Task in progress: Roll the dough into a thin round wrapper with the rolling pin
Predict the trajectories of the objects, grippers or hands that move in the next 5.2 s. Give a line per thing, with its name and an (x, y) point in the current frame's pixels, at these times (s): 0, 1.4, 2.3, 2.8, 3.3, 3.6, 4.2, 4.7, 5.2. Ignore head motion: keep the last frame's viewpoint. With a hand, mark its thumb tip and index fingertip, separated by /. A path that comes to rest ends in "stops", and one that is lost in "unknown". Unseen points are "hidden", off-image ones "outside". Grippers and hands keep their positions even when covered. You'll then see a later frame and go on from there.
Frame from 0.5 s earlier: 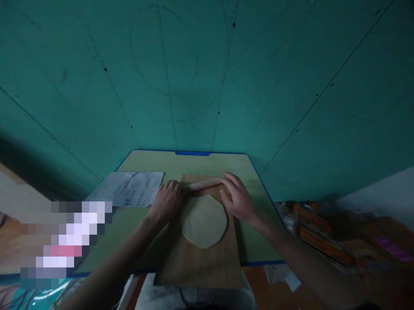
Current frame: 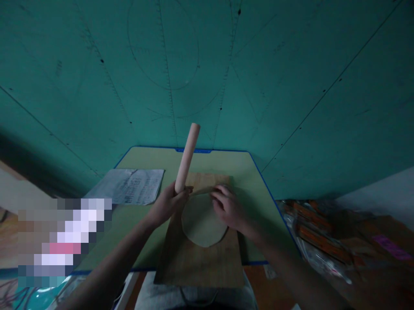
wooden rolling pin: (186, 160) (190, 167) (188, 164) (196, 164) (170, 180) (163, 190) (155, 186) (156, 181) (197, 196)
flat round dough: (204, 219) (204, 220) (203, 219) (204, 220) (205, 221) (205, 222) (200, 212) (203, 208) (203, 208)
wooden cutting board: (201, 223) (201, 223) (201, 223) (201, 223) (202, 223) (202, 223) (197, 215) (198, 212) (202, 213)
left hand: (192, 191)/(190, 189) (192, 192)/(187, 193) (194, 190)/(192, 190) (200, 186)/(196, 186) (181, 206)/(182, 206) (179, 222)/(180, 216) (175, 217)/(177, 211) (173, 212)/(173, 211) (182, 215)/(191, 203)
right hand: (214, 199)/(207, 196) (220, 211)/(217, 201) (211, 205)/(209, 196) (208, 202)/(205, 196) (226, 220)/(222, 209) (224, 246)/(226, 221) (211, 245)/(213, 215) (208, 237)/(211, 211) (205, 162)/(202, 159)

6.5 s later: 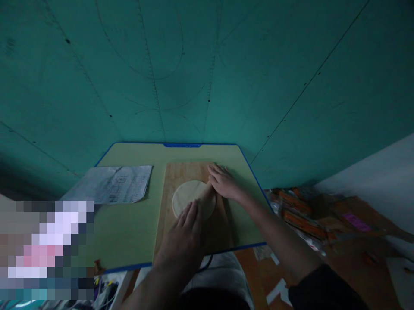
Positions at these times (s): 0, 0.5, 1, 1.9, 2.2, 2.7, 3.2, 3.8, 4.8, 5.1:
wooden rolling pin: (203, 197) (206, 196) (198, 191) (201, 204) (197, 203) (198, 197) (192, 191) (195, 192) (197, 203) (196, 203)
left hand: (198, 233)/(202, 202) (206, 232)/(210, 204) (196, 220)/(205, 198) (193, 215)/(188, 194) (188, 206)/(182, 188) (176, 203)/(178, 197) (186, 195)/(180, 182) (186, 185)/(179, 174) (185, 203)/(186, 192) (185, 204)/(182, 187)
right hand: (208, 175)/(205, 167) (212, 180)/(210, 170) (200, 175)/(198, 168) (220, 202)/(216, 188) (217, 196)/(214, 184) (220, 195)/(213, 188) (197, 167)/(194, 165) (205, 175)/(204, 166) (214, 204)/(211, 190) (213, 204)/(212, 189)

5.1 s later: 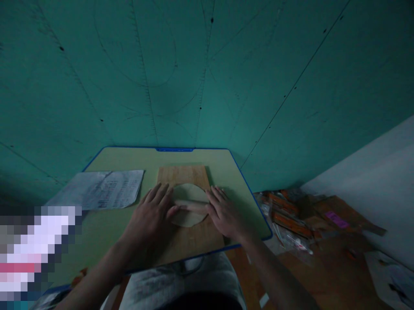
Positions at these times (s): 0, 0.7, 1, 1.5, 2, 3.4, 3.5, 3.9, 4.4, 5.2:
wooden rolling pin: (188, 207) (188, 216) (191, 205) (194, 207) (198, 216) (189, 211) (203, 211) (203, 212) (193, 213) (181, 227)
left hand: (177, 208)/(174, 191) (171, 218)/(173, 202) (178, 191)/(179, 188) (184, 188)/(185, 182) (195, 193)/(195, 189) (180, 252)/(193, 221) (193, 258)/(212, 224) (204, 261)/(216, 239) (224, 258)/(225, 239) (209, 277)/(209, 252)
right hand: (206, 207)/(204, 193) (203, 234)/(205, 209) (206, 207)/(205, 192) (206, 220)/(203, 196) (202, 241)/(196, 214) (190, 189)/(179, 192) (197, 184)/(187, 184) (182, 180)/(172, 180) (175, 187)/(167, 181) (139, 204)/(132, 195)

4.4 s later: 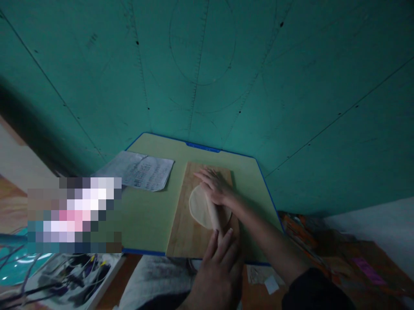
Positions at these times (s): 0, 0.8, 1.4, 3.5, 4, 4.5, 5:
wooden rolling pin: (214, 214) (202, 225) (199, 231) (222, 205) (213, 202) (205, 206) (203, 205)
left hand: (241, 271)/(244, 251) (223, 284)/(228, 259) (214, 286)/(213, 262) (211, 170)/(215, 164) (200, 171)/(203, 166) (192, 174)/(198, 168) (191, 170)/(197, 165)
right hand: (200, 183)/(193, 176) (167, 190)/(162, 181) (162, 190)/(157, 182) (229, 200)/(226, 188) (220, 212)/(224, 197) (207, 225)/(213, 202) (202, 225)/(207, 200)

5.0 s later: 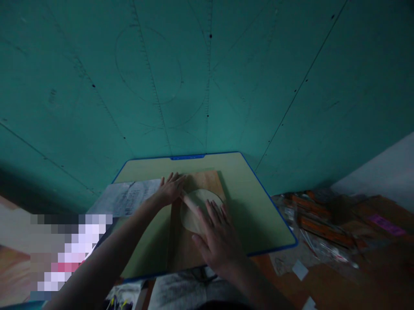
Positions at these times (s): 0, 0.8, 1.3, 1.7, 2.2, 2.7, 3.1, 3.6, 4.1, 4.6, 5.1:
wooden rolling pin: (197, 214) (190, 218) (185, 220) (185, 220) (186, 219) (188, 227) (184, 199) (187, 215) (188, 212) (194, 213) (195, 212)
left hand: (180, 184)/(185, 177) (181, 197)/(187, 191) (181, 194)/(187, 192) (190, 185)/(191, 179) (178, 202)/(177, 190) (168, 231)/(172, 221) (174, 200)/(176, 192) (183, 222)/(174, 204) (186, 226)/(176, 206) (188, 218)/(180, 202) (188, 211)/(184, 201)
right hand: (197, 234)/(196, 208) (190, 233)/(189, 208) (187, 232)/(185, 207) (186, 236)/(183, 210) (190, 218)/(191, 202) (202, 224)/(200, 209) (190, 178)/(191, 179) (191, 213)/(193, 195) (196, 210)/(196, 195) (201, 213)/(201, 197) (203, 212)/(203, 197)

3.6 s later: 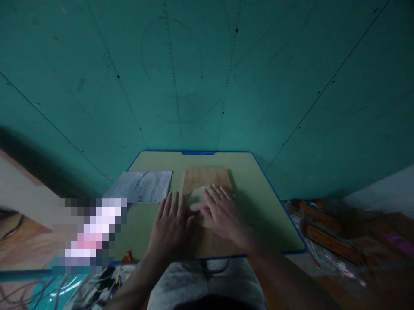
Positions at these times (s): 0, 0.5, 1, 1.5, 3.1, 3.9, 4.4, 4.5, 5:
wooden rolling pin: (196, 208) (198, 205) (203, 206) (204, 206) (215, 189) (221, 186) (205, 206) (206, 214) (202, 193)
left hand: (192, 214)/(184, 196) (195, 218)/(186, 198) (198, 211)/(190, 195) (198, 204)/(193, 195) unknown
right hand: (201, 206)/(203, 190) (205, 204)/(206, 190) (210, 208)/(211, 192) (212, 207)/(213, 192) (231, 203)/(228, 196) (235, 198)/(233, 194) (221, 210)/(218, 205) (217, 212)/(214, 208) (212, 173)/(212, 174)

